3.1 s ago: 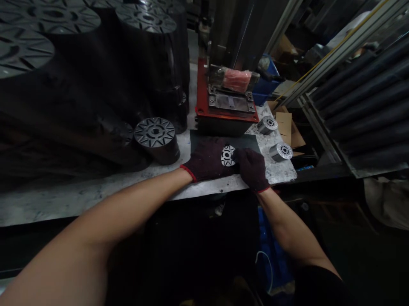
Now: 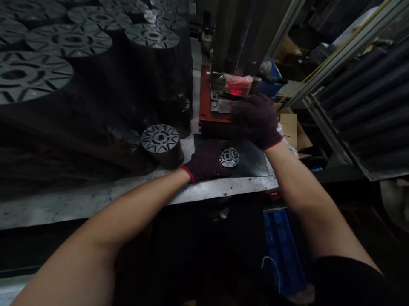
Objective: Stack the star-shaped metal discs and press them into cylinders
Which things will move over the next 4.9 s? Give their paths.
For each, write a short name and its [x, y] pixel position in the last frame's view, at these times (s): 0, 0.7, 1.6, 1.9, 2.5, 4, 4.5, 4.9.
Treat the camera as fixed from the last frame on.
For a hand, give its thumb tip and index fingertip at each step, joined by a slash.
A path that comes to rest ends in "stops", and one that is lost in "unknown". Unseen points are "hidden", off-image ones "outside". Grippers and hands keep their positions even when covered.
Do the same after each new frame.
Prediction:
right hand: [232, 114]/[230, 111] [236, 146]/[232, 145] [234, 156]/[230, 160] [229, 126]/[227, 107] [246, 148]/[238, 153] [234, 155]/[230, 156] [226, 116]/[227, 109] [239, 142]/[237, 157]

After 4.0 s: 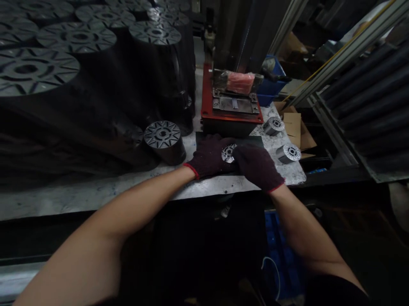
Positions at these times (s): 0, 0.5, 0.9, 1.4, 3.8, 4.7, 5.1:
right hand: [235, 152]/[231, 153] [227, 113]/[228, 105] [240, 139]/[237, 154] [230, 120]/[228, 104] [236, 151]/[236, 155] [258, 151]/[253, 145] [259, 155]/[254, 148]

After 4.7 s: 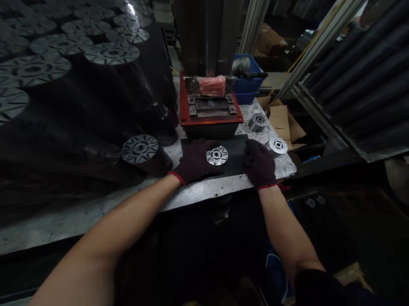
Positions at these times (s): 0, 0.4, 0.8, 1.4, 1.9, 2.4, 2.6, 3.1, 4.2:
left hand: [222, 170]/[220, 145] [223, 169]/[219, 145] [223, 169]/[220, 145] [222, 167]/[220, 139] [223, 171]/[220, 135] [224, 169]/[222, 135] [224, 168]/[222, 137] [222, 170]/[222, 136] [221, 172]/[219, 133]
right hand: [245, 151]/[240, 145] [246, 155]/[241, 148] [242, 142]/[236, 149] [225, 156]/[217, 150] [219, 118]/[219, 125] [228, 150]/[226, 159] [221, 143]/[218, 137] [226, 139]/[224, 149] [240, 140]/[236, 143]

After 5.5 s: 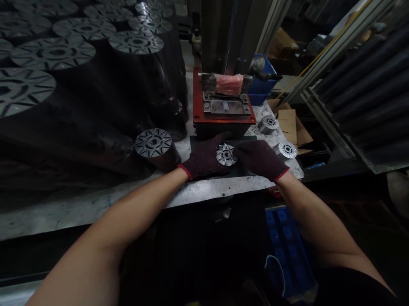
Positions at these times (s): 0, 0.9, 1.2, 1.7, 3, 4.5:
right hand: [235, 151]/[233, 156] [255, 139]/[250, 147] [241, 149]/[234, 154] [233, 160]/[225, 152] [229, 128]/[228, 110] unknown

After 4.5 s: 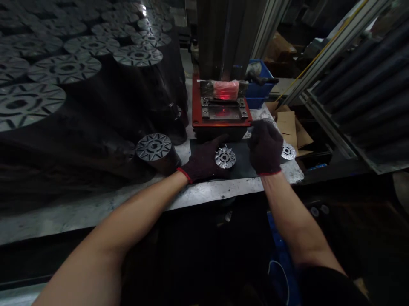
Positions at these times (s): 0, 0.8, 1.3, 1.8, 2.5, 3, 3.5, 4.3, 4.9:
left hand: [229, 177]/[228, 135] [228, 172]/[229, 136] [228, 172]/[229, 136] [228, 171]/[229, 137] [230, 170]/[236, 159] [230, 176]/[227, 135] [228, 171]/[229, 137] [238, 172]/[225, 127] [218, 149]/[221, 140]

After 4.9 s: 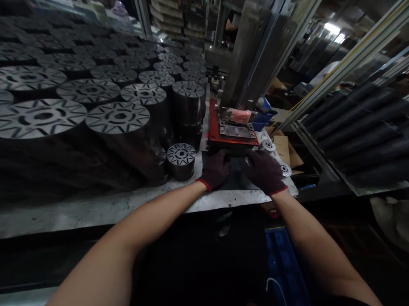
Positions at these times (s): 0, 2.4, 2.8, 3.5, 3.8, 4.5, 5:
round metal core with star-shaped slots: [181, 156] [232, 177] stops
left hand: [227, 161]/[231, 154] [234, 191]/[234, 166] [233, 195]/[235, 165] [232, 190]/[233, 167] stops
right hand: [241, 161]/[242, 153] [245, 145]/[249, 129] [229, 137]/[231, 130] [240, 168]/[238, 176] [236, 170]/[236, 174] [243, 162]/[240, 171] [239, 173]/[235, 180]

